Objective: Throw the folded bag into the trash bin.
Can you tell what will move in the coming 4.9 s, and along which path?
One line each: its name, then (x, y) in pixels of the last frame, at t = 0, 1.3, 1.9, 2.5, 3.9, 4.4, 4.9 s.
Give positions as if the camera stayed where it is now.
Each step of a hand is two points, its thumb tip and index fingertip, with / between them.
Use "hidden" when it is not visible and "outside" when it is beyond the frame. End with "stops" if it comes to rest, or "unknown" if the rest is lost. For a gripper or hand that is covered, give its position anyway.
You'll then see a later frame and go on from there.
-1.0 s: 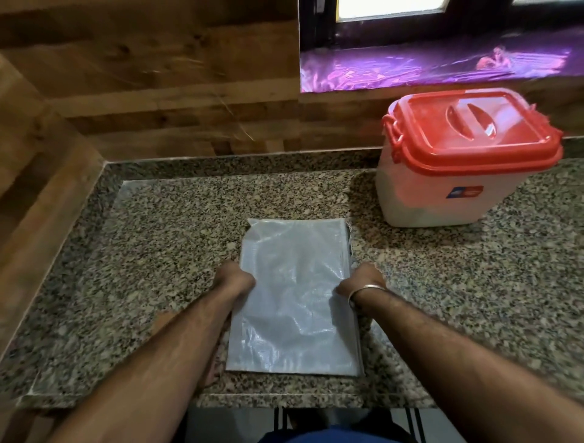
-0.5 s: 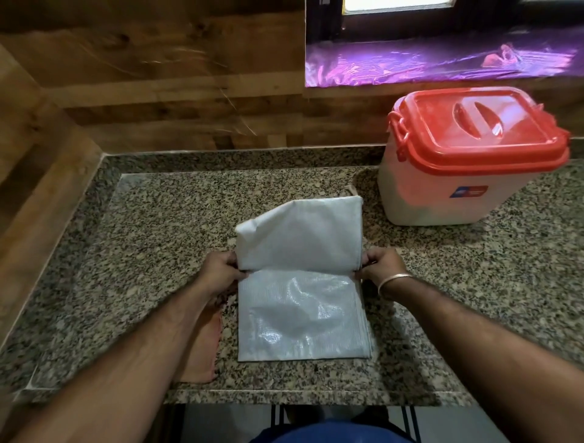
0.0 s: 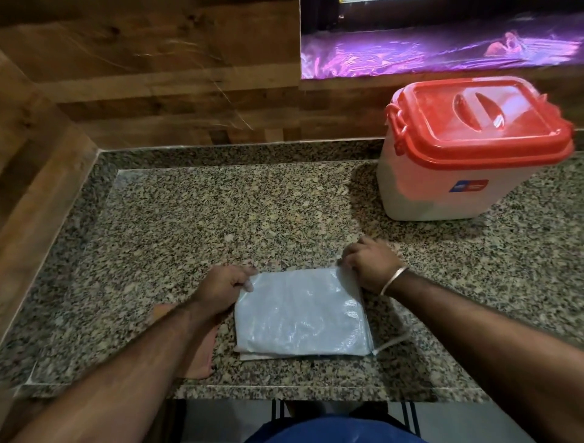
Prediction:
white plastic bag: (302, 312) (314, 253) (322, 267) (260, 326) outside outside outside
left hand: (239, 294)/(250, 293) (283, 269)/(279, 236) (288, 261)/(288, 249) (249, 338)/(245, 325) outside outside outside
right hand: (351, 270)/(341, 265) (347, 250)/(339, 229) (341, 263)/(338, 239) (269, 298)/(274, 281) outside outside outside

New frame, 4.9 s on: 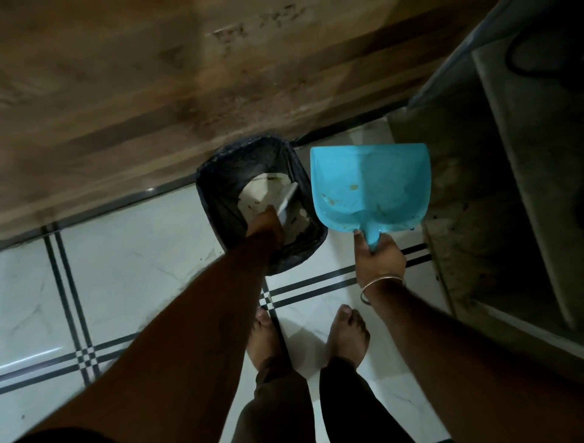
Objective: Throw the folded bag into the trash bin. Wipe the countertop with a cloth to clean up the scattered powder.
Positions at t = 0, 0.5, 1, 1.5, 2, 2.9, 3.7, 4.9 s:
white plastic bag: (287, 203) (269, 216) (269, 216) hidden hidden hidden hidden hidden
blue plastic dustpan: (370, 187) (505, 134) hidden hidden hidden hidden hidden hidden
left hand: (282, 221)/(270, 208) (245, 191)/(248, 190) unknown
right hand: (359, 229)/(363, 244) (446, 249)/(447, 270) unknown

